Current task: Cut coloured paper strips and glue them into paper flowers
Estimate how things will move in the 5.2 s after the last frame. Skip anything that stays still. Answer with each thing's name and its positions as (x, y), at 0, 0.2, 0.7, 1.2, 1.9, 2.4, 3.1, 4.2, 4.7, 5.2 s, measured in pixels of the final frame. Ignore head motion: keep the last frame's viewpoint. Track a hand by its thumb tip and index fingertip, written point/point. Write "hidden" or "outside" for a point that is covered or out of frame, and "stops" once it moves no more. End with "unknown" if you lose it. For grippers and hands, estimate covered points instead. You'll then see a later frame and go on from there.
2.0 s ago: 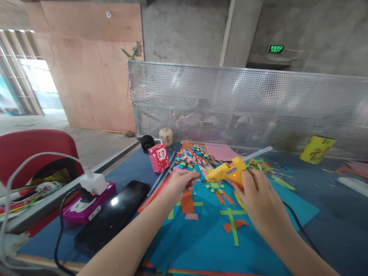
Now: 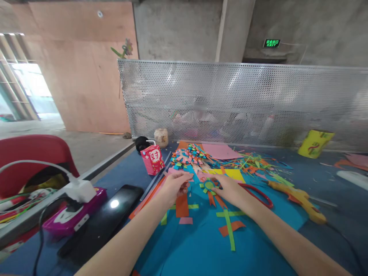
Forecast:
paper flower with green centre and orange tails: (209, 186) (209, 188) (211, 180) (214, 189) (214, 193) (214, 193) (214, 192) (214, 185) (213, 186) (215, 188)
short blue paper strip: (194, 176) (194, 175) (188, 169) (194, 170) (201, 175) (202, 175) (203, 175) hidden hidden (207, 168)
left hand: (194, 175)/(190, 178) (195, 174)/(189, 178) (189, 169)/(185, 173) (196, 172)/(192, 176) (203, 179)/(199, 182) (206, 181)/(202, 185) (208, 187)/(206, 183) (207, 192)/(205, 170) (206, 193)/(206, 171) (200, 175)/(203, 182)
right hand: (213, 188)/(208, 178) (213, 188)/(208, 175) (216, 178)/(215, 174) (213, 184)/(212, 178) (212, 190)/(212, 179) (212, 190)/(211, 179) (213, 190)/(210, 179) (220, 201)/(214, 201) (219, 202)/(214, 203) (214, 182)/(219, 182)

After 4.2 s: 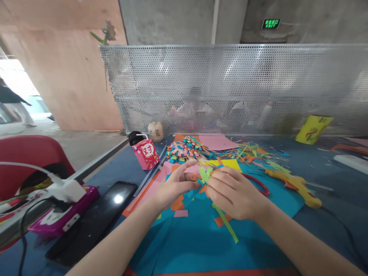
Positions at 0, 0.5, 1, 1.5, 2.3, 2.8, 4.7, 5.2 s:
yellow hot glue gun: (295, 183) (295, 183) (295, 183) (295, 183) (295, 183) (295, 183) hidden (240, 161)
paper flower with green centre and orange tails: (205, 178) (204, 179) (207, 180) (203, 189) (203, 187) (202, 188) (191, 165) (192, 166)
short blue paper strip: hidden hidden (201, 160) (195, 169) (196, 166) (195, 168) hidden hidden
left hand: (200, 185)/(199, 162) (200, 185)/(200, 163) (193, 167)/(197, 175) (195, 170)/(192, 167) (189, 168)/(191, 160) (192, 169)/(191, 160) (195, 171)/(188, 168) (194, 172)/(192, 170)
right hand: (213, 194)/(208, 193) (212, 195)/(208, 195) (208, 174)/(213, 173) (202, 182)/(208, 179) (203, 179)/(209, 177) (203, 183)/(208, 177) unknown

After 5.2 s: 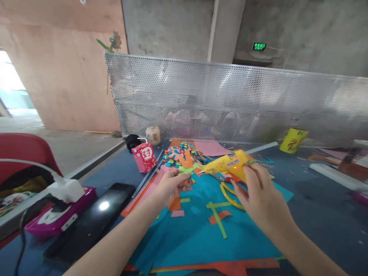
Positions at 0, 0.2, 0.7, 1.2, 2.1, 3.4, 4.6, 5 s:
yellow hot glue gun: (231, 165) (221, 167) (220, 167) (221, 167) (272, 180) (277, 183) stops
paper flower with green centre and orange tails: (189, 169) (189, 169) (188, 169) (188, 169) (188, 168) (193, 171) (203, 184) (206, 181)
left hand: (192, 175)/(189, 173) (191, 175)/(189, 174) (189, 174)/(188, 174) (189, 173)/(187, 173) (189, 172)/(187, 172) (194, 177)/(191, 178) (194, 181)/(202, 166) (200, 191)/(205, 174)
right hand: (236, 180)/(241, 167) (229, 181)/(232, 170) (233, 183)/(230, 172) (236, 184)/(230, 173) (267, 176)/(277, 179) (214, 170)/(212, 164) (212, 187)/(208, 186) (217, 183)/(211, 181)

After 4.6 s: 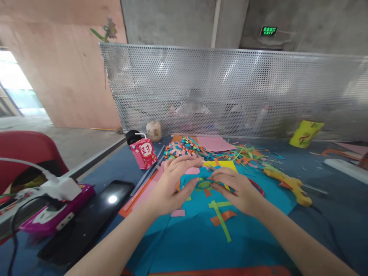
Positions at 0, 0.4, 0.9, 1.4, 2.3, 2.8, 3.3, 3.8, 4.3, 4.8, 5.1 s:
paper flower with green centre and orange tails: (204, 184) (208, 180) (209, 180) (205, 186) (205, 174) (209, 167) (208, 170) (207, 173) (209, 173) (208, 188) (206, 195)
left hand: (194, 181)/(203, 163) (201, 192)/(206, 174) (202, 190)/(207, 178) (195, 172)/(196, 158) (192, 163)/(191, 162) (201, 176)/(197, 167) (200, 180)/(198, 176) (203, 183)/(199, 180) (202, 181)/(200, 179) (195, 166)/(195, 160) (198, 170)/(196, 164)
right hand: (214, 186)/(211, 186) (221, 182)/(214, 179) (221, 183)/(214, 179) (215, 188)/(217, 194) (220, 180)/(213, 177) (228, 174)/(216, 168) (227, 179)/(214, 171) (225, 181)/(212, 173) (229, 178)/(214, 171) (215, 184)/(221, 193) (212, 191)/(220, 199)

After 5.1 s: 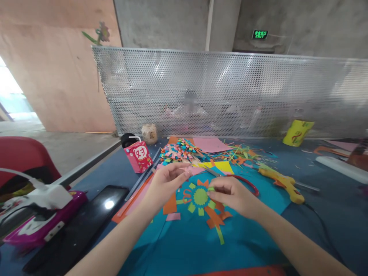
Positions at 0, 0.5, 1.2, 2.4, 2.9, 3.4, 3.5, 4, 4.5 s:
paper flower with green centre and orange tails: (201, 197) (200, 199) (200, 183) (198, 179) (201, 180) (201, 180) (201, 180) (197, 175) (193, 170)
left hand: (192, 172)/(191, 166) (194, 177)/(192, 170) (183, 166)/(181, 163) (187, 180)/(194, 182) (190, 188)/(195, 187) (191, 186)/(196, 186) (191, 185)/(197, 186) (186, 178)/(192, 179) (189, 175)/(183, 180)
right hand: (207, 193)/(214, 201) (207, 195)/(215, 204) (208, 182)/(219, 191) (209, 187)/(207, 192) (208, 186)/(210, 190) (208, 187)/(210, 190) (209, 186)/(211, 189) (210, 183)/(215, 192) (211, 178)/(208, 178)

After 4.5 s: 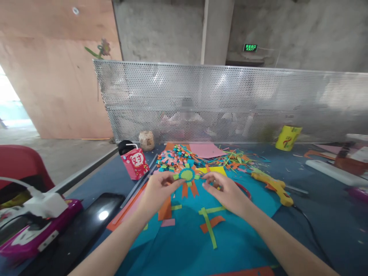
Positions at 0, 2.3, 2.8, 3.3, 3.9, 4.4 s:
paper flower with green centre and orange tails: (187, 176) (194, 187) (193, 187) (191, 188) (199, 189) (198, 187)
right hand: (204, 183)/(202, 183) (201, 193)/(198, 198) (201, 194)/(200, 201) (201, 195)/(201, 204) (214, 188)/(204, 183) (215, 188)/(205, 183)

